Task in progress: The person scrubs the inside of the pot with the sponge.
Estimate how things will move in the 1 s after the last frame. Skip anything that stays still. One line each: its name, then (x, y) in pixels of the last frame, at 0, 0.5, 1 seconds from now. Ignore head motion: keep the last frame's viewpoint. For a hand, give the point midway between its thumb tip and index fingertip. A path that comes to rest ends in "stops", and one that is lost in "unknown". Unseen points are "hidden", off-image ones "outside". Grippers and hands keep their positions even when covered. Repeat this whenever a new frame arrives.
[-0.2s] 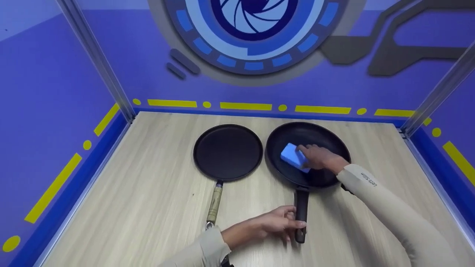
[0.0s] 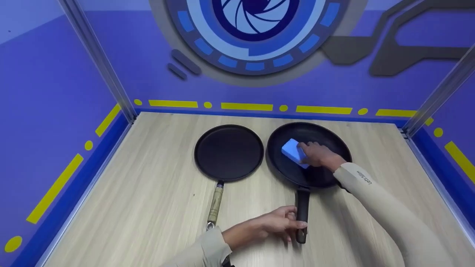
blue sponge: (295, 153) (304, 155) (314, 156)
right hand: (301, 157) (309, 160) (322, 161)

